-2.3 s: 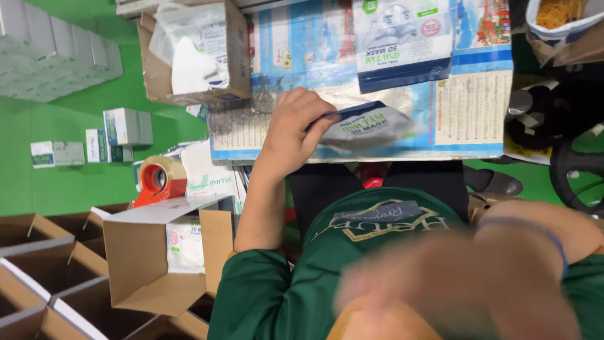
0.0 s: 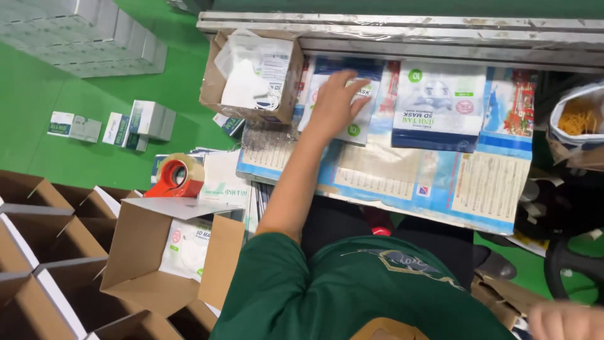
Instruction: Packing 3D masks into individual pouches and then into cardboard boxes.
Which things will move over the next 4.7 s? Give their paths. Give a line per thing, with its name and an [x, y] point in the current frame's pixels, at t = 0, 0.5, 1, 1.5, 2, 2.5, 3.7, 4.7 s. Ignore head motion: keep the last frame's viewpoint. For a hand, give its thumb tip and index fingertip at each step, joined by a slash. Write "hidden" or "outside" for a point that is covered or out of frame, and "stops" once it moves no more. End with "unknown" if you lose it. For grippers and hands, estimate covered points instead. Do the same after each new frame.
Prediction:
white and navy mask pouch: [340, 102] [337, 89] stops
stack of white masks: hidden hidden hidden hidden outside outside [454, 104] [398, 161]
left hand: [365, 99]/[366, 78] [373, 122]/[379, 112] [383, 139]/[391, 131] [395, 146]/[405, 137] [438, 135]/[452, 127] outside [407, 123]/[387, 54] [390, 179]/[382, 139]

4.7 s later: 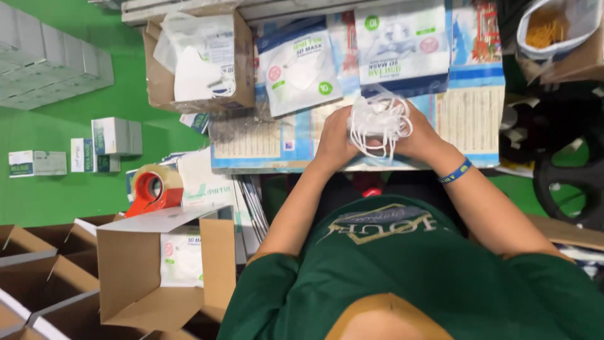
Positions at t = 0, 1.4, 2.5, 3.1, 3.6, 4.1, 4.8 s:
white and navy mask pouch: [402, 45] [395, 66] [415, 115] [397, 205] [390, 185] [300, 59] [286, 59]
stack of white masks: [379, 123] [401, 170] [355, 147] hidden hidden hidden hidden
left hand: [375, 146]/[357, 106] [395, 167]/[394, 152] [370, 121]/[371, 109] [410, 209]/[417, 189] [377, 170]/[370, 161] [311, 72]/[290, 45] [321, 46]/[314, 20]
right hand: [374, 147]/[380, 115] [410, 112]/[408, 103] [373, 143]/[372, 113] [393, 216]/[382, 183] [400, 161]/[396, 156] [328, 57]/[341, 29] outside

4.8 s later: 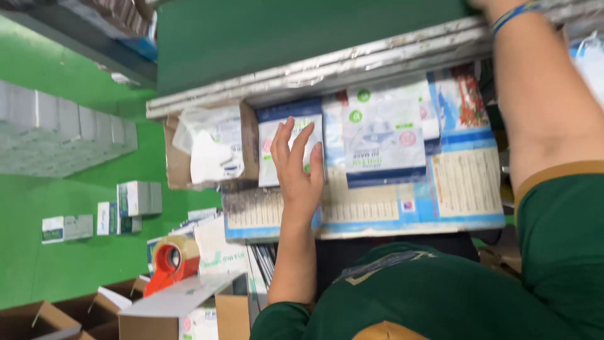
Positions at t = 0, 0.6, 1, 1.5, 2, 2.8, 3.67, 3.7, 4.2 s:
white and navy mask pouch: [383, 140] [383, 140] [383, 140] [383, 140] [383, 140] [387, 144] [397, 177] [396, 175] [401, 181]
stack of white masks: hidden [376, 6] [375, 178] [374, 217] [382, 207] [397, 245] [390, 219] [385, 216] [371, 204]
left hand: [318, 145]/[310, 125] [376, 9]/outside [368, 196]/[330, 144] [367, 220]/[355, 192] [373, 216]/[357, 185] [380, 234]/[378, 200] [371, 221]/[381, 198] [370, 217]/[379, 193] [368, 191]/[363, 176]
right hand: outside [396, 4]/outside [393, 196]/[384, 165] [377, 216]/[384, 200] [380, 217]/[382, 193] [411, 192]/[404, 182] [401, 184]/[391, 179] [403, 185]/[394, 178] [388, 213]/[379, 187]

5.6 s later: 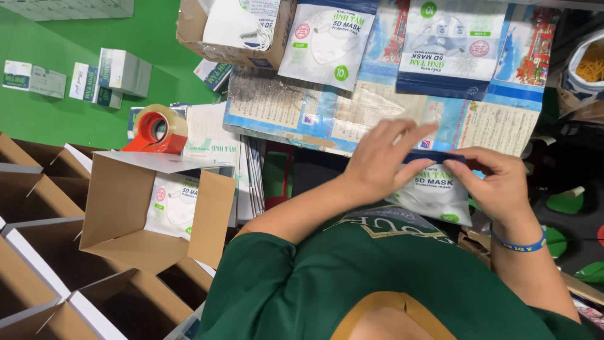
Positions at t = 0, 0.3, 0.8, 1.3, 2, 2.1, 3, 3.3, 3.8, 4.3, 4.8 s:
white and navy mask pouch: [429, 187] [408, 153] [334, 29] stops
white and navy mask pouch: [449, 47] [449, 47] [449, 47] [449, 47] [449, 47] [449, 47] [449, 47] [449, 47] [451, 57] [444, 52] [509, 87]
stack of white masks: hidden hidden hidden hidden outside outside [433, 131] [439, 145] [421, 155] [426, 163] [417, 121]
left hand: [429, 162]/[428, 137] [399, 125]/[401, 119] [347, 48]/[335, 14] [370, 16]/outside outside outside [407, 135]/[413, 105] [417, 150]/[422, 130] [426, 147]/[428, 127] [426, 152]/[432, 140] [413, 109]/[430, 93]
right hand: [448, 169]/[449, 159] [435, 130]/[434, 125] [348, 56]/[368, 23] unknown

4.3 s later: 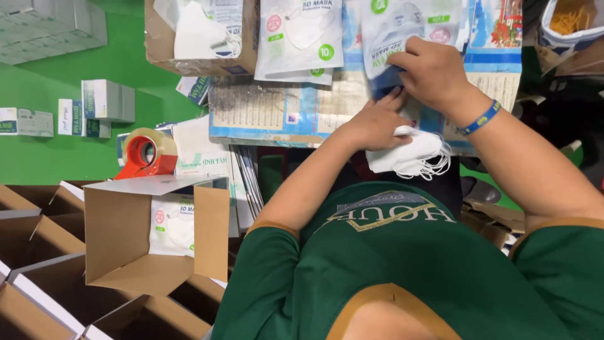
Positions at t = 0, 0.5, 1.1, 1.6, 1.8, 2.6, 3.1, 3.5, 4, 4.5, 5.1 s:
white and navy mask pouch: [408, 40] [475, 67] [415, 149] [415, 173] [396, 159] [297, 25] [288, 37] stops
stack of white masks: [408, 153] [390, 115] hidden hidden hidden hidden hidden hidden hidden hidden hidden
left hand: [406, 142]/[410, 129] [383, 104]/[398, 85] [394, 154]/[405, 146] [394, 162]/[393, 144] [377, 134]/[372, 132] [317, 61]/[304, 32] [334, 117]/[332, 111] [332, 121]/[329, 122] [333, 130]/[329, 130] stops
right hand: [409, 71]/[401, 60] [427, 95]/[417, 84] [385, 172]/[376, 146] [414, 162]/[411, 153] [401, 132]/[400, 129] [337, 37]/[337, 19] [424, 109]/[445, 79] [425, 118]/[445, 92] [430, 123]/[445, 105] [424, 126]/[436, 105] [424, 125]/[437, 104]

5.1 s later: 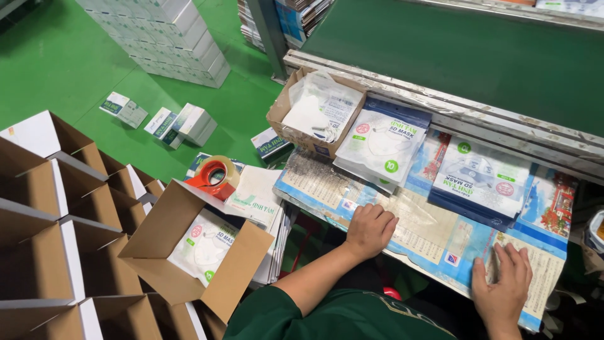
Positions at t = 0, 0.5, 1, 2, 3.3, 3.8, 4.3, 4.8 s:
stack of white masks: hidden hidden hidden outside [517, 75] [463, 232] [445, 266] [454, 256]
left hand: [396, 222]/[391, 222] [397, 221]/[392, 221] [397, 221]/[393, 222] [399, 213]/[398, 212] [509, 84]/[486, 52] [434, 233]/[447, 191] [425, 254]/[436, 229] [438, 268]/[452, 235]
right hand: [477, 263]/[496, 250] [477, 260]/[493, 246] [476, 261]/[488, 250] [542, 182]/[568, 160] [524, 96]/[544, 88] [474, 248]/[476, 225] [443, 258]/[440, 239] [441, 275]/[443, 258]

